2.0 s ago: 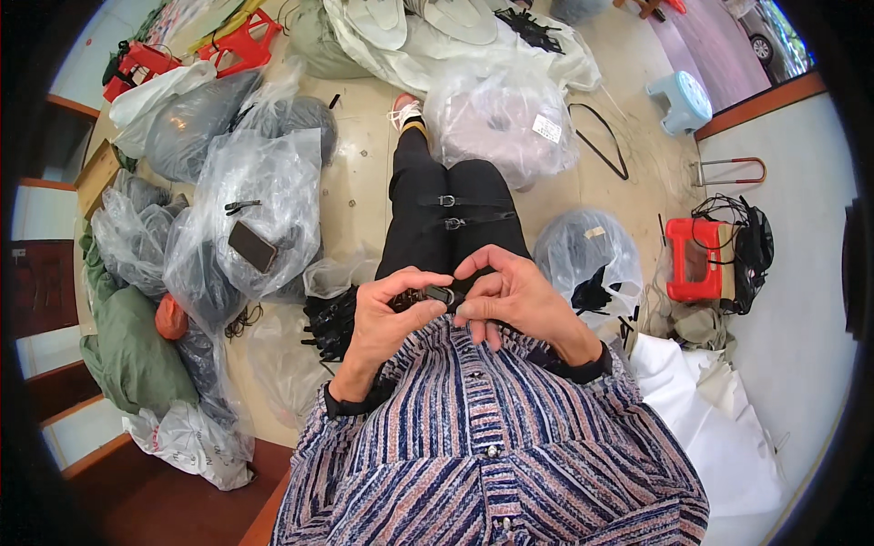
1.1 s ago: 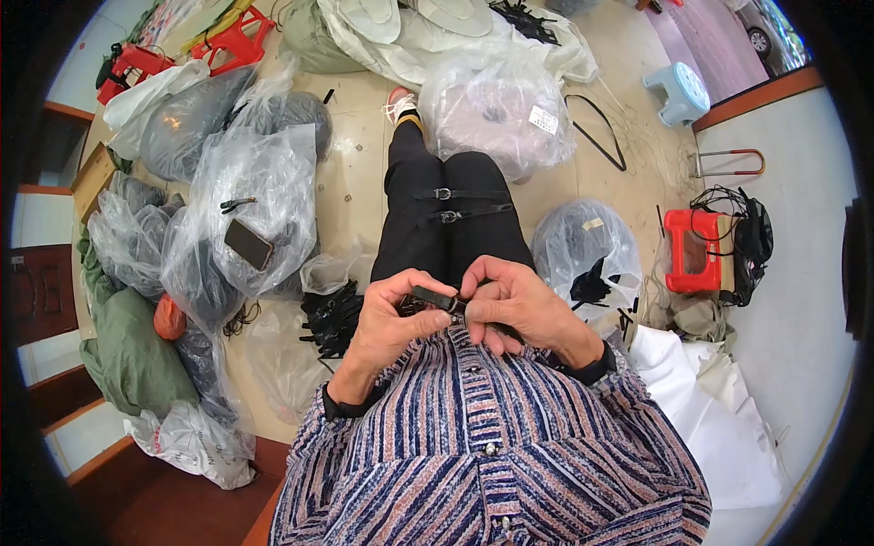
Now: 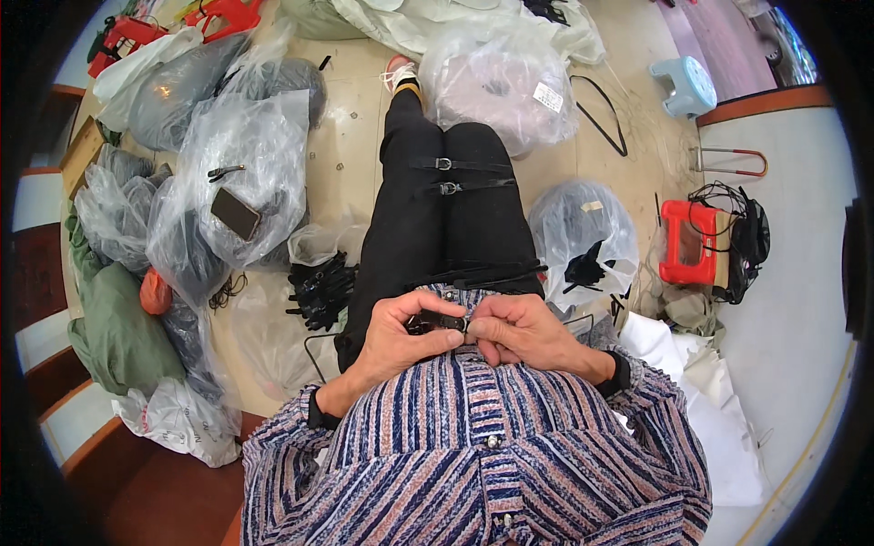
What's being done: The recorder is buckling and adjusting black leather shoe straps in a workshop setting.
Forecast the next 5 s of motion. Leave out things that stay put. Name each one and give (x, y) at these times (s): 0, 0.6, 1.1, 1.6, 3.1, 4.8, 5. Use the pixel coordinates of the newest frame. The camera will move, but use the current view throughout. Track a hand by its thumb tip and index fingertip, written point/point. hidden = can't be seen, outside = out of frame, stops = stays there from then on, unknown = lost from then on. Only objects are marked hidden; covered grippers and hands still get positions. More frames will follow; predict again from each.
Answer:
black leather strap with buckle: (448, 322) (448, 326) (448, 300) (452, 312) (463, 277) (464, 290) (463, 292)
left hand: (459, 334)/(460, 309) (467, 339)/(466, 320) (462, 315)/(461, 292) (467, 324)/(464, 305) (457, 289)/(454, 271) (455, 296)/(456, 290) (451, 293)/(450, 284)
right hand: (472, 324)/(472, 342) (468, 321)/(477, 342) (473, 303)/(474, 319) (475, 312)/(480, 338) (475, 266)/(485, 300) (474, 285)/(481, 310) (456, 308)/(464, 301)

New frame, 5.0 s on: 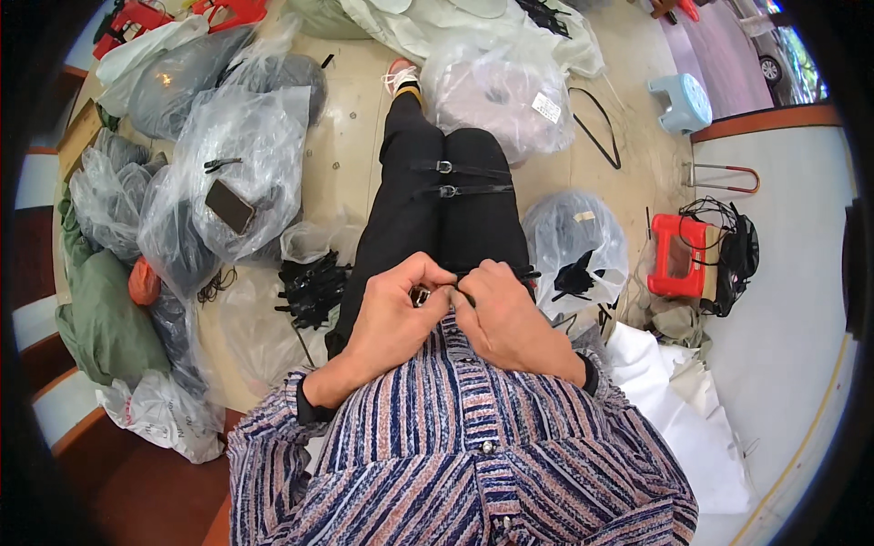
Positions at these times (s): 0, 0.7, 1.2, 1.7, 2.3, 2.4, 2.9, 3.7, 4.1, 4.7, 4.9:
black leather strap with buckle: (460, 291) (443, 292) (442, 292) (437, 274) (460, 278) (461, 276) (456, 272) (435, 280) (441, 263) (431, 264) (435, 269)
left hand: (449, 291)/(448, 282) (449, 286)/(456, 279) (452, 297)/(458, 287) (443, 279)/(449, 266) (450, 280)/(455, 273) (452, 278)/(455, 270) (444, 278)/(448, 275) (436, 285)/(446, 267) (423, 274)/(421, 238) (448, 277)/(448, 260) (451, 279)/(451, 262)
right hand: (453, 307)/(461, 300) (457, 290)/(466, 279) (453, 292)/(461, 290) (438, 284)/(452, 277) (470, 250)/(470, 295) (470, 250)/(476, 296) (461, 251)/(467, 295) (463, 267)/(470, 265) (471, 266)/(463, 282) (464, 262)/(452, 256) (468, 261)/(460, 264)

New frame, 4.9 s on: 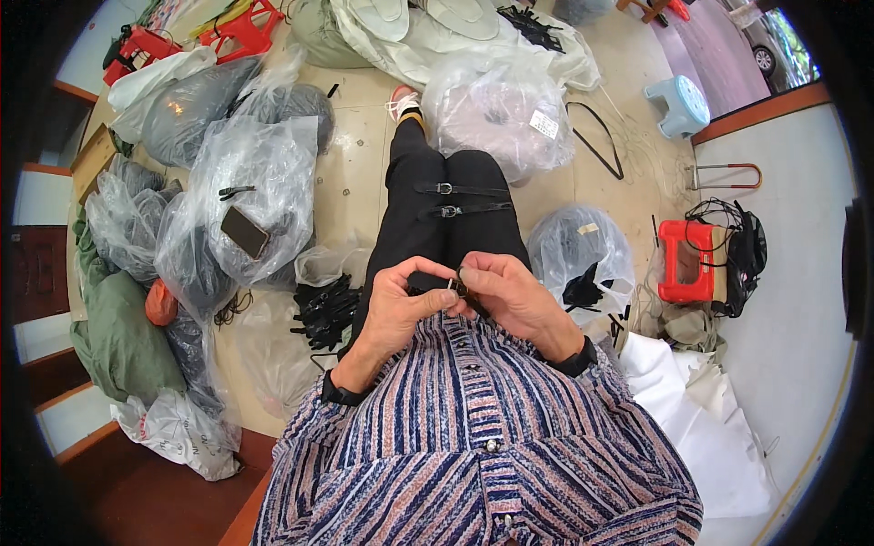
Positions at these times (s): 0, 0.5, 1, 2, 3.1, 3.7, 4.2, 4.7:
black leather strap: hidden hidden hidden hidden hidden (466, 256) (461, 263) (446, 282)
small metal buckle: hidden hidden hidden hidden (363, 250) (423, 272) (422, 263) (424, 270)
left hand: (452, 292)/(452, 276) (460, 300)/(460, 283) (450, 298)/(452, 276) (443, 273)/(430, 287) (358, 248)/(366, 236) (419, 276)/(426, 257) (418, 268)/(434, 255) (415, 260)/(429, 261)
right hand: (467, 273)/(460, 277) (467, 291)/(471, 284) (459, 280)/(459, 288) (458, 280)/(464, 284) (472, 276)/(470, 268) (487, 276)/(488, 265) (481, 278)/(472, 256) (467, 296)/(457, 277)

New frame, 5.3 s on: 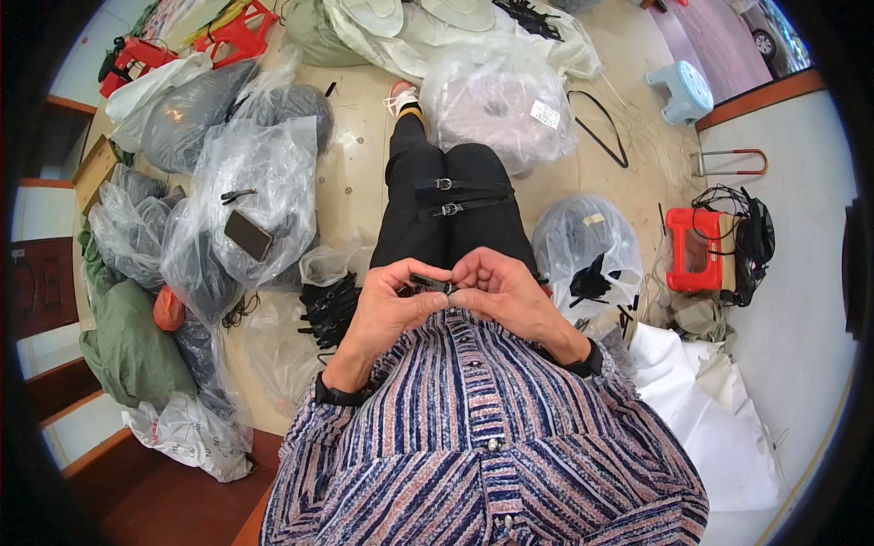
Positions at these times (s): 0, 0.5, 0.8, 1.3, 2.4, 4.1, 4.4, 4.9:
black leather strap: (434, 284) (433, 312) (438, 333) (440, 339) hidden (438, 330) (442, 342) (445, 327)
small metal buckle: (449, 289) (448, 313) (455, 336) (457, 341) hidden hidden hidden hidden
left hand: (443, 297)/(444, 277) (437, 325)/(438, 302) (448, 345)/(447, 324) (450, 352)/(451, 331) (447, 291)/(451, 280) (457, 335)/(455, 324) (465, 349)/(463, 337) (467, 336)/(460, 327)
right hand: (458, 295)/(451, 283) (458, 323)/(458, 333) (465, 343)/(467, 350) (466, 345)/(470, 358) (451, 308)/(457, 324) (465, 334)/(463, 347) (466, 336)/(470, 360) (462, 335)/(453, 312)

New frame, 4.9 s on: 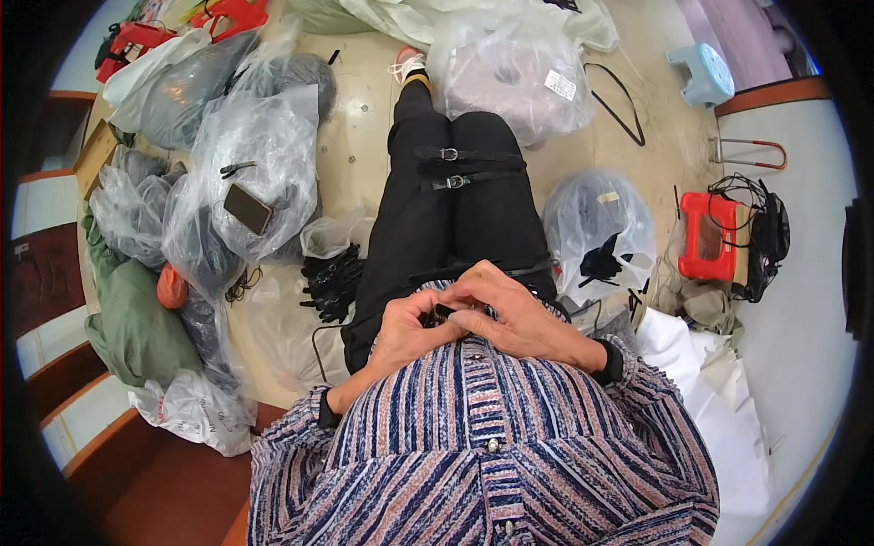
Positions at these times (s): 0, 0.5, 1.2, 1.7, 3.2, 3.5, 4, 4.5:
black leather strap: (444, 311) (445, 316) (467, 295) (464, 299) (469, 313) (464, 324) (445, 307) (435, 288)
left hand: (468, 321)/(461, 310) (466, 321)/(455, 310) (466, 309)/(459, 293) (450, 304)/(457, 290) (457, 317)/(454, 313) (457, 321)/(457, 313) (446, 302)/(451, 290) (450, 301)/(449, 280)
right hand: (461, 322)/(452, 296) (446, 324)/(473, 311) (473, 285)/(478, 322) (475, 280)/(490, 324) (457, 324)/(468, 320) (458, 332)/(467, 322) (465, 308)/(470, 314) (460, 288)/(449, 305)

